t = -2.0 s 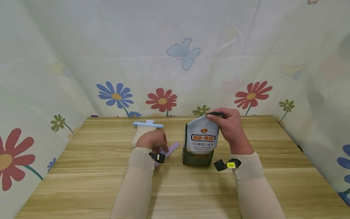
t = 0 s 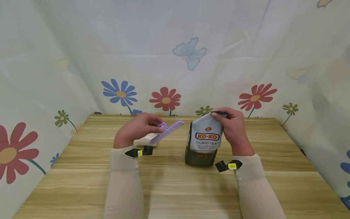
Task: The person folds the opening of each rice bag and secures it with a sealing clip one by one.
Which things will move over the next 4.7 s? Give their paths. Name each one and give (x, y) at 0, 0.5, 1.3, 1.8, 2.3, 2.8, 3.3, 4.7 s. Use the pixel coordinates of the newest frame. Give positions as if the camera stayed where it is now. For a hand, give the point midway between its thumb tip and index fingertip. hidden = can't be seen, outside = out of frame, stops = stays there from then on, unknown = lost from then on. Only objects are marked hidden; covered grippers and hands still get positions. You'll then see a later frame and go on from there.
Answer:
purple sealing clip: (167, 132) (168, 132) (171, 131) (173, 131) (175, 132) (178, 132) (180, 132) (185, 131)
left hand: (161, 128) (162, 128) (164, 127) (165, 126) (168, 126) (171, 127) (174, 127) (178, 127)

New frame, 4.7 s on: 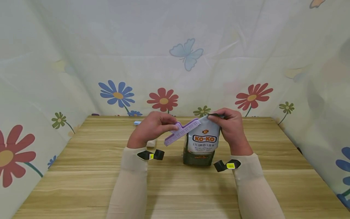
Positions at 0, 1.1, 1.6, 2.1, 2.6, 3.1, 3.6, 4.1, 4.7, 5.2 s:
purple sealing clip: (182, 131) (187, 132) (188, 131) (189, 131) (190, 130) (192, 130) (196, 127) (198, 127) (201, 126) (203, 125)
left hand: (176, 127) (179, 127) (181, 126) (182, 126) (184, 125) (185, 124) (189, 122) (191, 121) (194, 120) (195, 119)

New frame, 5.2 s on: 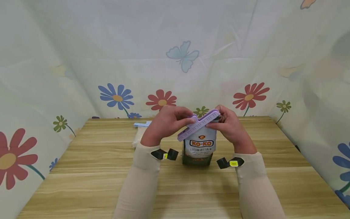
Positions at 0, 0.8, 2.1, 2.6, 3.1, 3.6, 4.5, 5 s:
purple sealing clip: (199, 125) (201, 124) (201, 125) (201, 124) (200, 118) (199, 116) (199, 111) (205, 104)
green and white KO-KO rice bag: (199, 143) (200, 143) (200, 143) (199, 143) (199, 139) (199, 138) (201, 135) (204, 133)
left hand: (191, 119) (193, 119) (193, 122) (187, 134) (187, 130) (186, 125) (182, 120) (194, 129)
right hand: (205, 120) (206, 122) (202, 126) (202, 126) (202, 127) (201, 121) (201, 116) (203, 113)

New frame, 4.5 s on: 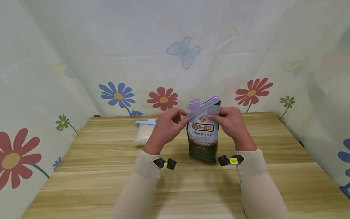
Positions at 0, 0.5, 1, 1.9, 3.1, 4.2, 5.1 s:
purple sealing clip: (201, 108) (208, 101) (208, 102) (193, 104) (197, 107) (192, 104) (189, 105)
green and white KO-KO rice bag: (203, 133) (206, 131) (199, 133) (193, 131) (195, 132) (190, 133) (189, 133)
left hand: (184, 118) (197, 126) (201, 124) (189, 122) (186, 132) (182, 130) (178, 129)
right hand: (204, 114) (206, 111) (201, 114) (208, 122) (194, 133) (190, 132) (188, 129)

